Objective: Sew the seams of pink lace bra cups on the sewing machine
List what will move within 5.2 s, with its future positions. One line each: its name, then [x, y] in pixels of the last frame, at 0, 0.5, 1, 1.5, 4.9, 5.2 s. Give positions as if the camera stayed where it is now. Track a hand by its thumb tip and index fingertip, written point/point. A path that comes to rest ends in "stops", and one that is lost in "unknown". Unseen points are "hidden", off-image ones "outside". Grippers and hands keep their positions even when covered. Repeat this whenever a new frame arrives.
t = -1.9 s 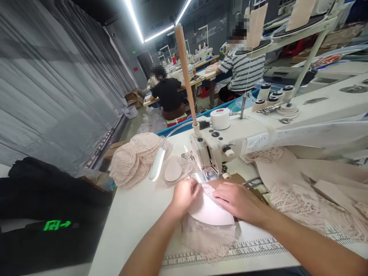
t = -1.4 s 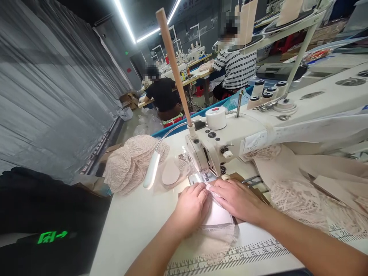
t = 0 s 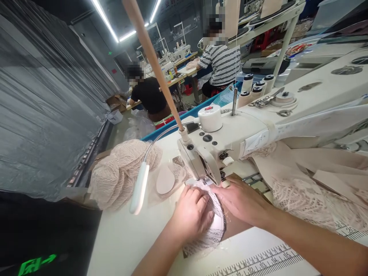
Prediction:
pink lace bra cup with foam pad: [207, 220] [207, 220] [201, 214] [200, 216] hidden hidden
left hand: [213, 212]/[212, 199] [210, 211]/[211, 200] [201, 202]/[205, 192] [203, 207]/[212, 194] unknown
right hand: [221, 192]/[216, 198] [220, 195]/[217, 203] [222, 193]/[208, 192] [220, 193]/[210, 195] [213, 205]/[219, 204] [214, 204]/[221, 204]

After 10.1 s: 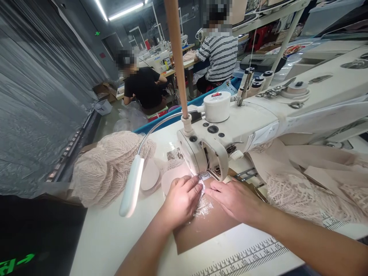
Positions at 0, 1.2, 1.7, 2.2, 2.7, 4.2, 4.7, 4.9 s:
pink lace bra cup with foam pad: [185, 185] [192, 198] [193, 198] [192, 195] [186, 188] hidden hidden hidden
left hand: [200, 194]/[205, 186] [196, 199]/[193, 194] [199, 196]/[204, 188] [200, 196]/[203, 186] [200, 193]/[202, 182] unknown
right hand: [220, 194]/[209, 194] [218, 185]/[215, 192] [216, 194]/[213, 200] [221, 201]/[216, 206] [217, 195]/[209, 197] [236, 194]/[237, 192] [261, 184]/[263, 192] unknown

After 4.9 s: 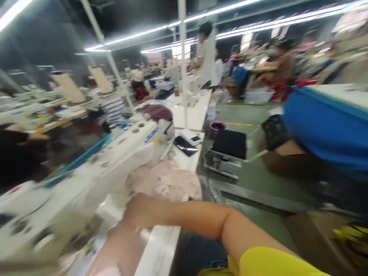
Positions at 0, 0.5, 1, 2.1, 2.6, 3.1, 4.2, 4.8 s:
black thread snips: hidden [113, 242] outside outside outside outside outside outside

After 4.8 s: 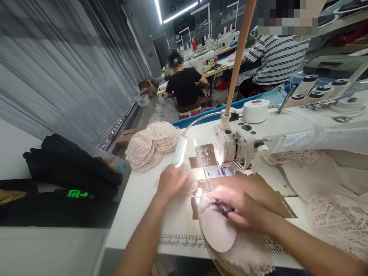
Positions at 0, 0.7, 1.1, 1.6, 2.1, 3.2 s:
pink lace bra cup with foam pad: [225, 230] [245, 229] stops
pink lace bra cup with foam pad: [181, 181] [189, 210] [195, 223] [198, 221] [202, 223] [197, 211]
black thread snips: [223, 206] [214, 189] [218, 190] [220, 191] [218, 191] [218, 187]
left hand: [189, 174]/[187, 170] [196, 185]/[197, 184] [211, 198]/[210, 199] [211, 195]/[207, 202] [208, 208]/[203, 205] [206, 192]/[207, 193]
right hand: [219, 210]/[209, 203] [207, 194]/[214, 199] [209, 191]/[211, 197] [214, 193]/[211, 193] [210, 191]/[211, 193] [214, 189]/[208, 186]

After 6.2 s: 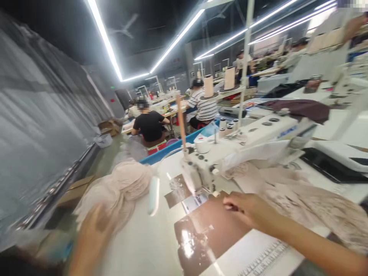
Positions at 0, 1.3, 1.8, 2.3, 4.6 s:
black thread snips: [229, 204] [245, 179] [224, 212] outside [237, 207]
pink lace and mesh cup piece: hidden [245, 229] outside [164, 269] outside
left hand: [114, 210]/[105, 200] [259, 267]/outside outside/[159, 275] outside outside/[227, 250]
right hand: [231, 208]/[227, 209] [241, 180]/[231, 178] [231, 205]/[219, 202] outside [284, 253]/[269, 249]

